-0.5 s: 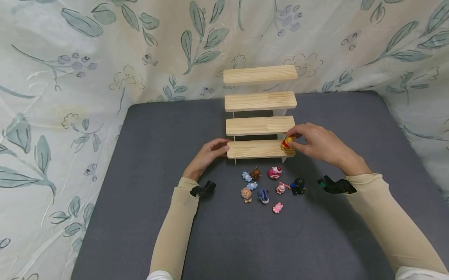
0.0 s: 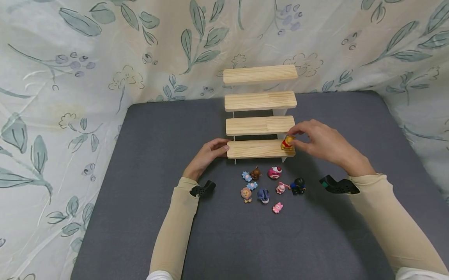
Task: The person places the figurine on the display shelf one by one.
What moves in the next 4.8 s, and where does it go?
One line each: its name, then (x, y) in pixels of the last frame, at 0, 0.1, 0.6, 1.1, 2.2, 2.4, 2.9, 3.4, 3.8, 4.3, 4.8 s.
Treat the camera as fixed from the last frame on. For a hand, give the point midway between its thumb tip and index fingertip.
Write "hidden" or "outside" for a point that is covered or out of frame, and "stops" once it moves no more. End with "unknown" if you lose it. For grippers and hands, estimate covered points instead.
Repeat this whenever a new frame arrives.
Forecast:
brown mouse figurine: (256, 173) (256, 173) (256, 173) (256, 173) (256, 173) (256, 170) (258, 172) (258, 171) (260, 169) (260, 168) (260, 159)
right hand: (292, 141) (293, 140) (290, 144) (284, 152) (259, 170) (258, 173) (257, 176) (257, 175) (258, 170) (258, 169) (261, 158)

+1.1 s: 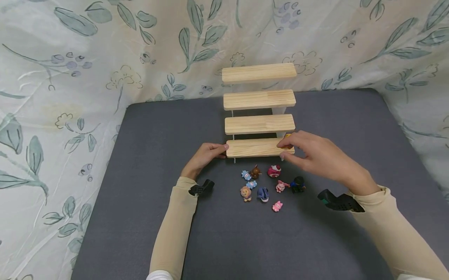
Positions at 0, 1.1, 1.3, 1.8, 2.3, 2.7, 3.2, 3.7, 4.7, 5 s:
brown mouse figurine: (255, 172) (255, 172) (254, 172) (256, 173) (256, 172) (258, 170) (258, 170) (258, 161) (265, 145) (267, 142)
right hand: (282, 154) (257, 172) (256, 174) (255, 177) (255, 176) (255, 172) (256, 171) (259, 160) (267, 144) (269, 142)

